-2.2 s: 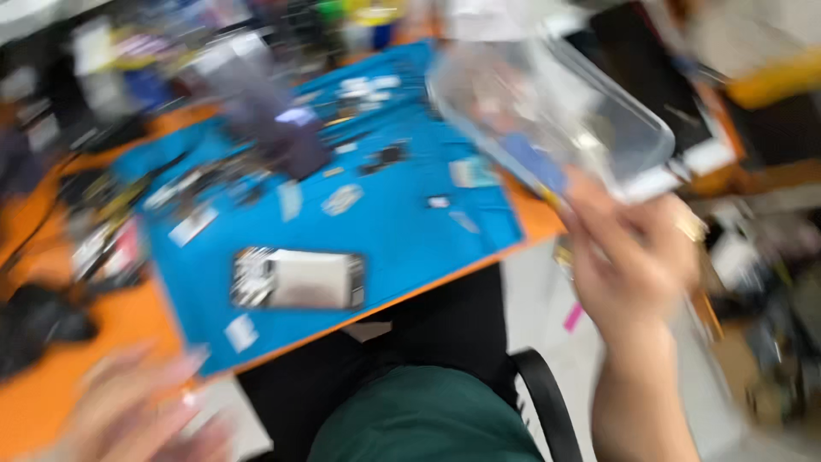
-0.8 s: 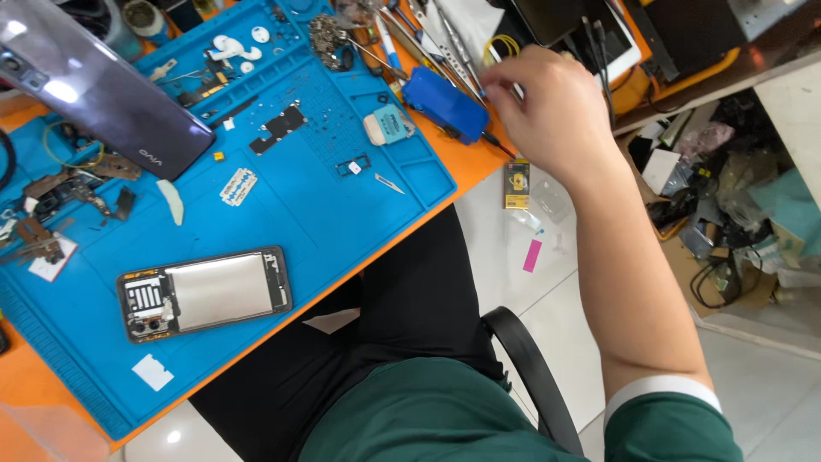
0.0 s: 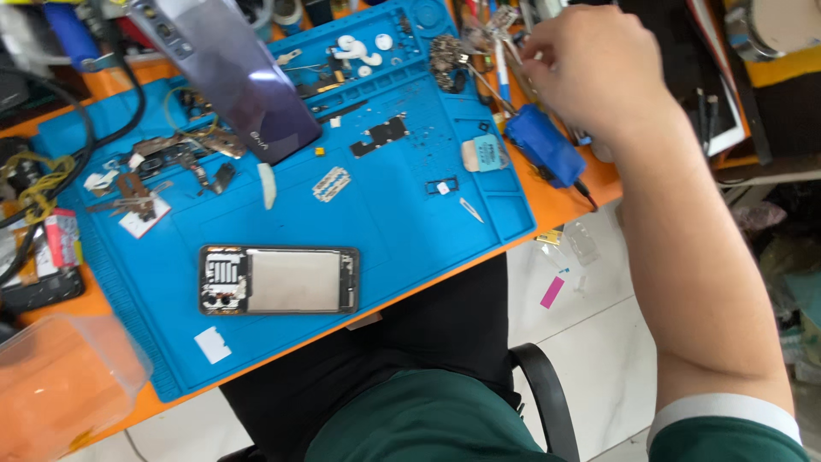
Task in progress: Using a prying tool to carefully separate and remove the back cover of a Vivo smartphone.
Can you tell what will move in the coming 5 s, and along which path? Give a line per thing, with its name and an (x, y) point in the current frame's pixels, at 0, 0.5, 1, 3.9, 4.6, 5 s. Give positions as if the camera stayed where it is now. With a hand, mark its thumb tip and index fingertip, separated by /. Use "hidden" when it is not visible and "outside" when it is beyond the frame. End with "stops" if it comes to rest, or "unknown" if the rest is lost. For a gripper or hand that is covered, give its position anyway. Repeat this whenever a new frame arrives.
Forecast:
clear plastic container: hidden (17, 416) (3, 424) (29, 405) stops
purple Vivo back cover: (231, 71) (249, 82) outside (84, 381) stops
right hand: (537, 73)/(527, 66) (290, 90)/(306, 81) (20, 389)/(14, 376) (174, 145)/(152, 96) outside outside

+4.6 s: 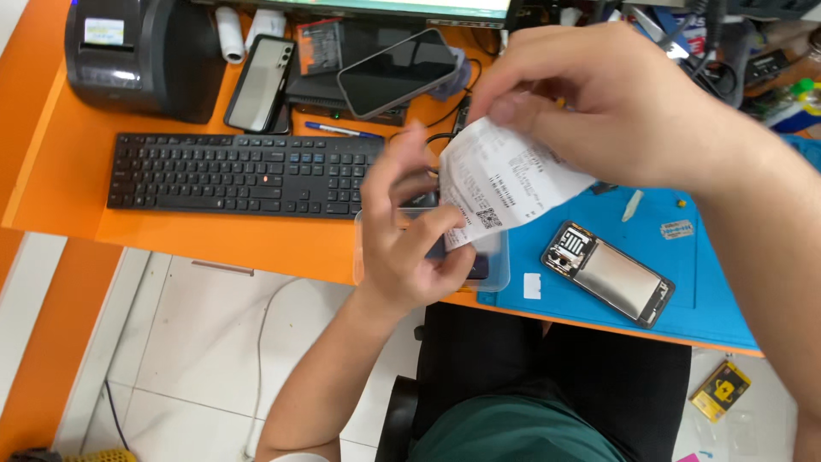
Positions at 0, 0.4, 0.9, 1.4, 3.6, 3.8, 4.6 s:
white printed receipt: (507, 180) (483, 191) (436, 223) (427, 250) (419, 253) stops
opened smartphone body: (608, 275) (608, 275) (608, 275) (608, 275) (627, 285) (621, 283) (615, 273)
left hand: (462, 229)/(458, 225) (464, 232)/(432, 230) (421, 257)/(449, 234) (446, 307)/(443, 261) (618, 281)/(601, 242) (602, 278)/(592, 249) (639, 292)/(636, 263)
right hand: (495, 111)/(474, 122) (463, 135)/(448, 148) (655, 216)/(645, 148) outside outside outside (687, 283)/(694, 281)

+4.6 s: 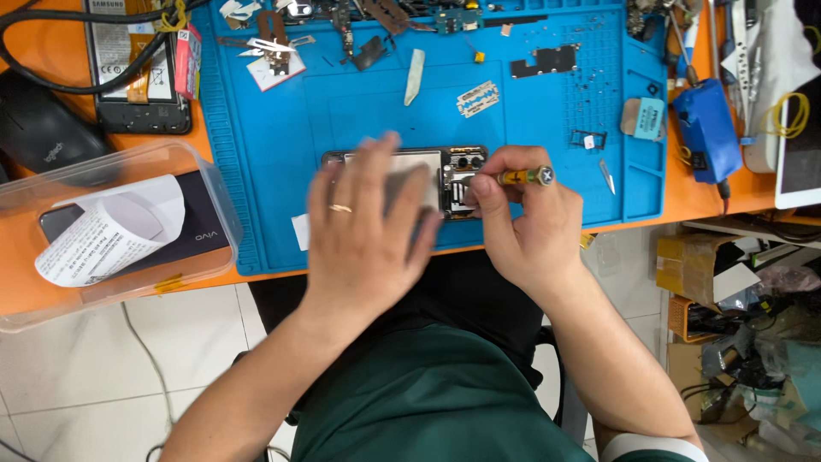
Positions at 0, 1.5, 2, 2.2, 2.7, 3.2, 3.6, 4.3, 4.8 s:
left hand: (433, 207)/(419, 170) (439, 219)/(427, 194) (433, 208)/(430, 199) (408, 215)/(406, 219) (372, 322)/(374, 311) (445, 271)/(437, 259) (424, 215)/(419, 211) (429, 224)/(425, 222) (430, 225)/(426, 217)
right hand: (482, 184)/(493, 176) (476, 195)/(450, 181) (470, 212)/(478, 213) (473, 220)/(478, 217) (506, 217)/(474, 240) (507, 240)/(482, 240) (463, 242)/(453, 227) (476, 236)/(458, 231) (463, 235)/(480, 235)

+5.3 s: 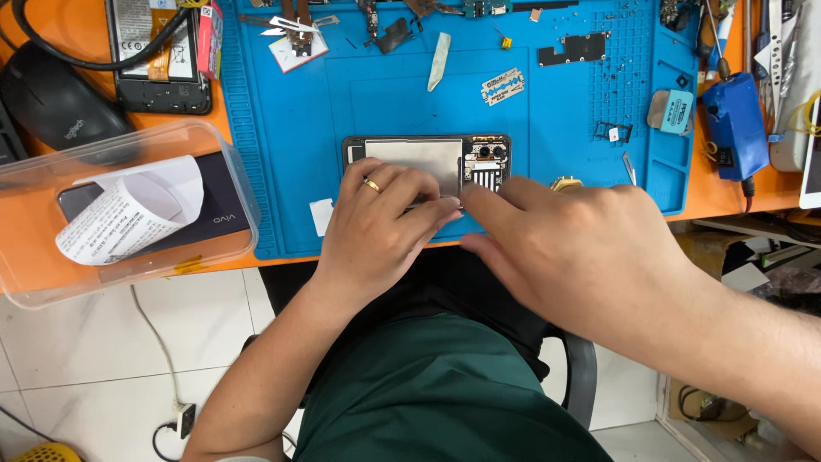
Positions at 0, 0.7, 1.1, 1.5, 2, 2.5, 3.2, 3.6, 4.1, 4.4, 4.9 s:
small precision screwdriver: hidden hidden (507, 209) (523, 208) hidden hidden (515, 207) (561, 199) (532, 206) (516, 206) (521, 206)
left hand: (453, 214)/(447, 210) (449, 198)/(454, 194) (476, 198)/(475, 190) (437, 185)/(442, 174) (157, 203)/(155, 194) (448, 210)/(443, 211) (496, 220)/(486, 200) (489, 186)/(488, 173) (422, 125)/(427, 115) (475, 194)/(476, 202) (500, 202)/(481, 210)
right hand: (488, 235)/(482, 211) (519, 221)/(521, 220) (510, 231)/(555, 245) (521, 238)/(557, 229) (543, 234)/(522, 214) (533, 237)/(501, 228) (547, 235)/(525, 223) (584, 220)/(574, 211) (552, 225)/(548, 221) (547, 227)/(578, 240) (526, 225)/(566, 230)

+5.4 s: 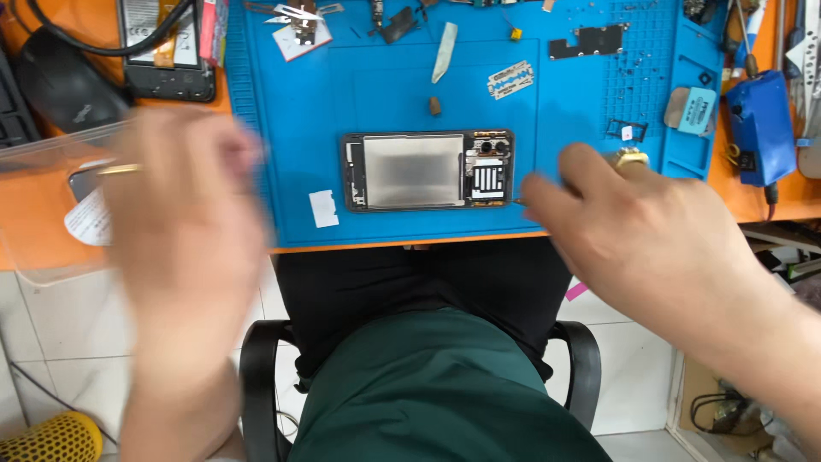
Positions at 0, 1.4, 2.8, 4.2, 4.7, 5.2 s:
small precision screwdriver: (520, 201) (527, 202) (538, 143) hidden hidden (531, 133)
left hand: (230, 171)/(256, 161) (503, 210)/(502, 191) (90, 194)/(97, 198) (450, 210)/(449, 168) (452, 129)/(470, 122) (477, 147)/(480, 116)
right hand: (562, 214)/(563, 217) (558, 231)/(553, 218) (564, 150)/(561, 153) (576, 161)/(532, 136) (572, 140)/(582, 164) (549, 156)/(541, 124)

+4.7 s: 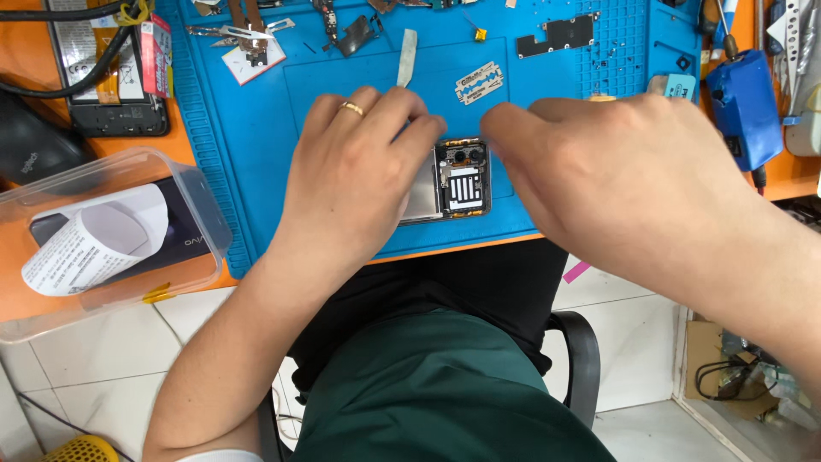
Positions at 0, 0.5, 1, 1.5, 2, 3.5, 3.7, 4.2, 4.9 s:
small precision screwdriver: hidden (495, 141) (500, 151) (500, 153) hidden hidden hidden (499, 182) (494, 141)
left hand: (415, 141)/(432, 133) (444, 154)/(443, 124) (454, 121)/(458, 130) (493, 126)/(475, 129) (165, 203)/(167, 206) (500, 148)/(479, 144) (496, 140)/(481, 141) (105, 198)/(109, 199) (254, 267)/(264, 244)
right hand: (538, 144)/(549, 170) (516, 162)/(505, 131) (527, 154)/(533, 166) (510, 163)/(529, 167) (550, 178)/(468, 134) (518, 201)/(525, 196) (513, 200)/(524, 198) (516, 197)/(523, 196) (506, 148)/(510, 143)

